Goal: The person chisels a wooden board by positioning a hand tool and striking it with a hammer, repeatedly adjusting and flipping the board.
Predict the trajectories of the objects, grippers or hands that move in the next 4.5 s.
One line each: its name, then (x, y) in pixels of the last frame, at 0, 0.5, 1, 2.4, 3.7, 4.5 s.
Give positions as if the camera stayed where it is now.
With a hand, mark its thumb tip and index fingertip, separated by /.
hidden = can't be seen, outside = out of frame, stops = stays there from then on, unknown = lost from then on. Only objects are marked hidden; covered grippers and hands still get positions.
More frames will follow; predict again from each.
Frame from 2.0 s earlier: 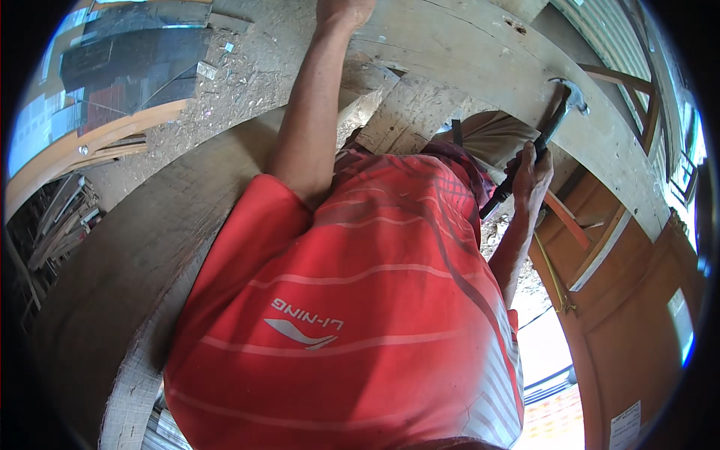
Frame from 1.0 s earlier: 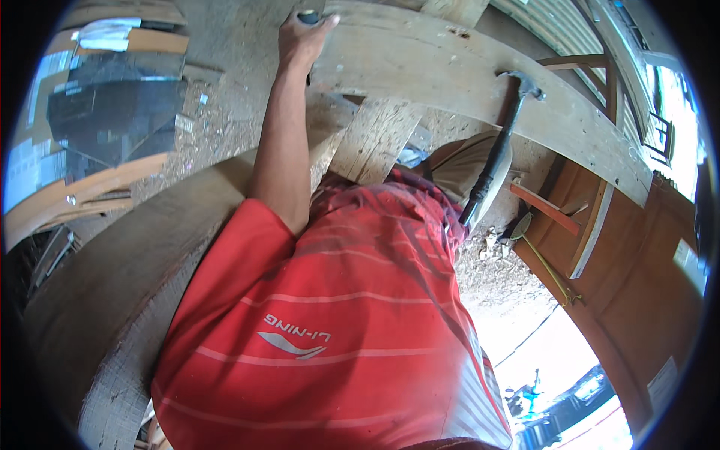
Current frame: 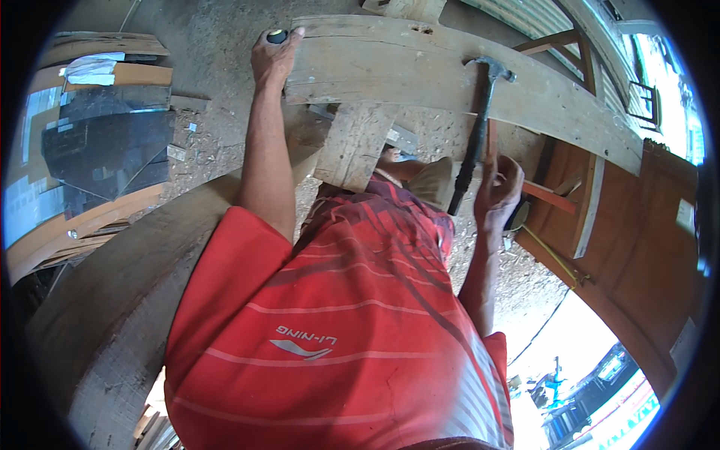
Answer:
claw hammer with black handle: (478, 129) (478, 129) (478, 129) (501, 124) (492, 129) (496, 128)
chisel with black and yellow handle: (277, 36) (268, 35) (383, 40) (426, 87) (379, 84) (381, 79)
left hand: (304, 33)/(285, 39) (293, 34)/(269, 30) (385, 51)/(376, 13) (426, 90)/(432, 59) (397, 92)/(383, 55) (401, 87)/(387, 52)
right hand: (488, 161)/(499, 159) (491, 210)/(484, 224) (569, 252)/(553, 259) (493, 140)/(484, 148) (479, 142)/(486, 149) (477, 145)/(483, 153)

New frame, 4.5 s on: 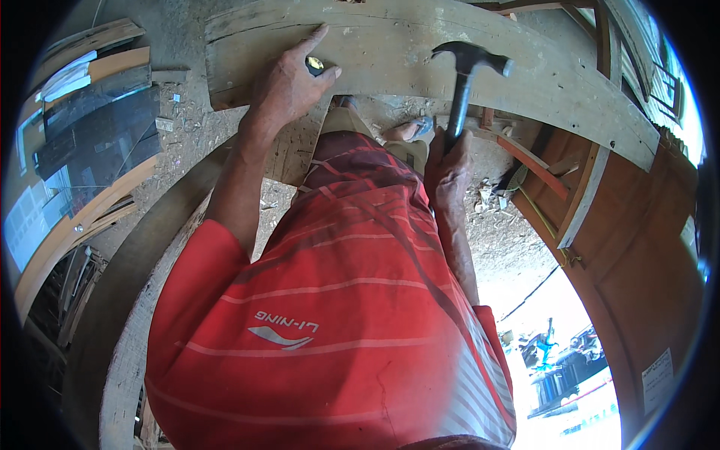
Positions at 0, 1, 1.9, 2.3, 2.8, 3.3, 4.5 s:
claw hammer with black handle: (457, 117) (438, 129) (456, 131) (472, 146) (481, 145) (475, 137) (501, 166)
chisel with black and yellow handle: (314, 65) (311, 60) (294, 51) (178, 57) (189, 42) hidden (201, 29)
long cracked wooden board: (416, 47) (416, 47) (416, 47) (416, 47) (397, 44) (411, 41) (411, 41)
left hand: (336, 72)/(322, 30) (338, 64)/(325, 24) (328, 43)/(315, 26) (206, 34)/(195, 37) (203, 24)/(199, 32) (220, 3)/(211, 17) (194, 9)/(199, 19)
right hand: (436, 131)/(445, 140) (431, 156)/(441, 160) (439, 154)/(448, 155) (448, 160)/(457, 161) (461, 152)/(469, 159) (461, 155)/(465, 165) (478, 159)/(478, 165)

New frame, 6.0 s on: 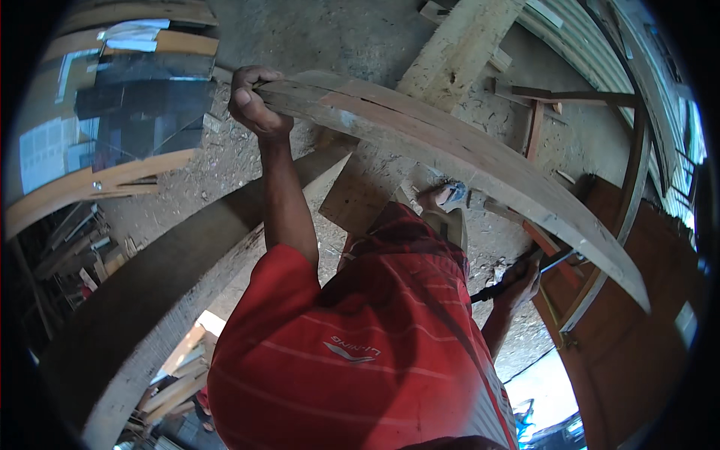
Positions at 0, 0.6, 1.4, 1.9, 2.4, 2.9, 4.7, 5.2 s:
claw hammer with black handle: (544, 270) (522, 291) (471, 279) (473, 255) (537, 270) (545, 279) (429, 165) (451, 187)
chisel with black and yellow handle: hidden hidden (260, 147) (324, 75) hidden hidden (336, 112) (335, 113)
long cracked wooden board: (467, 152) (469, 161) (464, 165) (464, 165) (513, 194) (521, 218) (443, 169) (443, 169)
left hand: (242, 93)/(274, 75) (267, 132)/(286, 120) (273, 117)/(264, 97) (345, 72)/(327, 63) (318, 62)/(313, 67) (288, 103)/(285, 103) (352, 99)/(353, 87) (350, 99)/(354, 90)
right hand: (537, 258)/(528, 264) (535, 271)/(529, 276) (471, 298)/(477, 302) (454, 276)/(454, 278) (533, 262)/(525, 264) (552, 271)/(546, 268) (426, 181)/(413, 193) (432, 196)/(407, 196)

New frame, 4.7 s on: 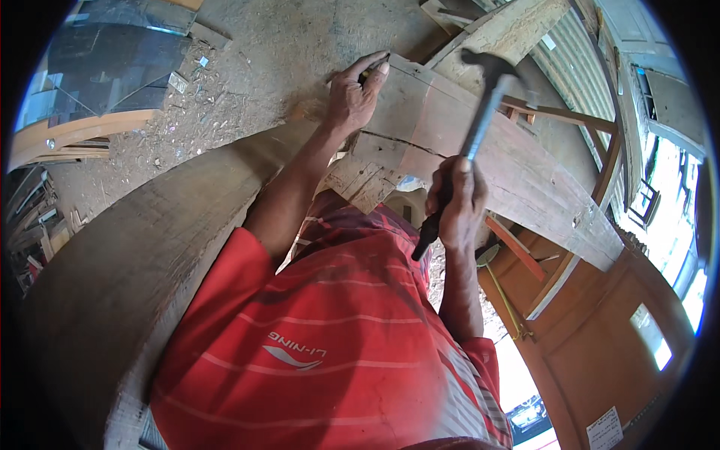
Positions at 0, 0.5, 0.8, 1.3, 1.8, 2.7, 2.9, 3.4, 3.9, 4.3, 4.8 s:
claw hammer with black handle: (469, 146) (504, 169) (461, 139) (504, 151) (552, 185) (600, 241) (431, 142) (441, 132) (472, 126) (434, 129) (471, 121)
left hand: (387, 67)/(384, 56) (385, 66)/(384, 60) (384, 64)/(382, 60) (380, 66)/(378, 64) (381, 67)/(380, 67) (377, 66)/(377, 68) (379, 64)/(379, 65) (377, 64)/(376, 67) stops
right hand: (468, 161)/(443, 172) (489, 175)/(449, 173) (457, 150)/(432, 166) (490, 162)/(455, 167) (509, 182)/(468, 180) (553, 216)/(519, 195) (441, 161)/(436, 168) (431, 149)/(428, 165) (455, 144)/(441, 160) (426, 146)/(428, 157) (460, 139)/(448, 154)

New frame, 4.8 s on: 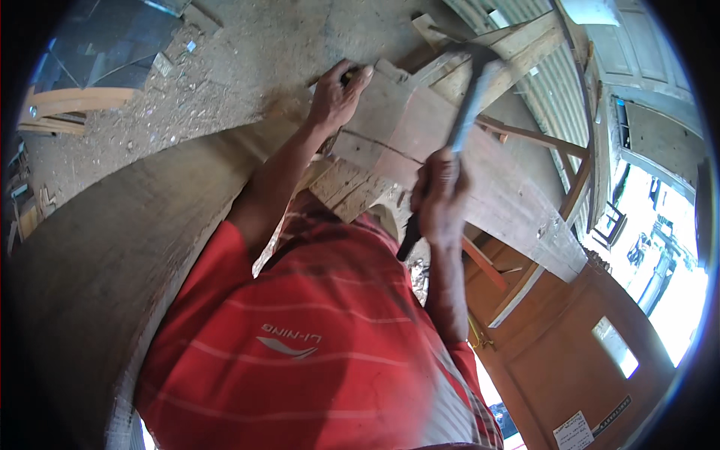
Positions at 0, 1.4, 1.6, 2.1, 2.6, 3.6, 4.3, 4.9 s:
claw hammer with black handle: (456, 141) (451, 206) (451, 207) (438, 204) (429, 202) (435, 206) (457, 151) (501, 213)
chisel with black and yellow handle: (345, 78) (384, 49) (402, 38) (404, 33) (407, 36) (417, 46) (423, 71) (401, 32)
left hand: (371, 72)/(365, 74) (399, 40)/(402, 27) (423, 32)/(417, 33) (429, 29)/(419, 39) (441, 38)/(424, 40) (450, 51)/(429, 52) (452, 77)/(442, 64) (436, 42)/(419, 43)
right hand: (445, 157)/(430, 168) (439, 221)/(436, 230) (438, 221)/(434, 230) (427, 219)/(427, 226) (419, 218)/(421, 220) (424, 218)/(426, 224) (450, 176)/(456, 181) (486, 222)/(473, 230)

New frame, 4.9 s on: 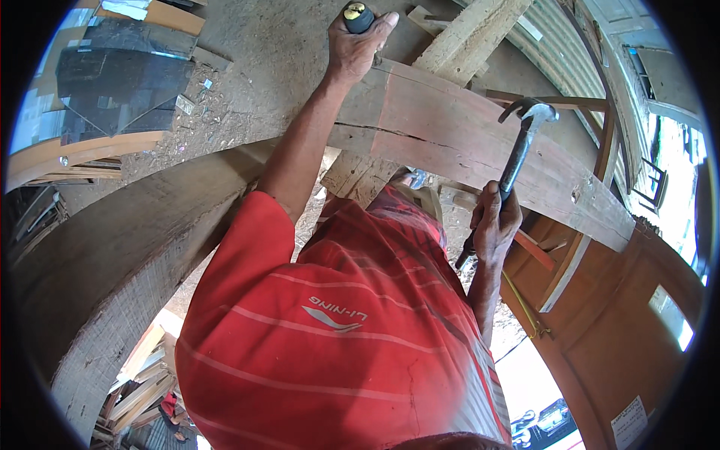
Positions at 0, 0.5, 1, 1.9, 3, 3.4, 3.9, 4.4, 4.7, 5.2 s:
claw hammer with black handle: (512, 171) (492, 165) (480, 123) (452, 106) (450, 115) (436, 109) (482, 93) (471, 101) (469, 102) (462, 105)
chisel with black and yellow handle: (360, 22) (365, 24) (372, 25) (369, 26) (368, 26) (383, 34) (367, 19) (368, 21) (369, 22) (378, 27)
left hand: (394, 21)/(380, 27) (397, 26)/(385, 31) (402, 30)/(391, 35) (398, 32)/(392, 31) (393, 27)/(386, 28) (408, 39)/(399, 28) (396, 23)/(386, 25) (394, 25)/(386, 27) (394, 26)/(387, 28) (406, 35)/(396, 35)
right hand: (496, 183)/(487, 196) (478, 177)/(474, 197) (464, 145)/(468, 165) (436, 127)/(445, 142) (435, 136)/(443, 153) (425, 134)/(442, 142) (467, 116)/(472, 138) (458, 121)/(465, 142) (456, 122)/(463, 144) (448, 124)/(457, 145)

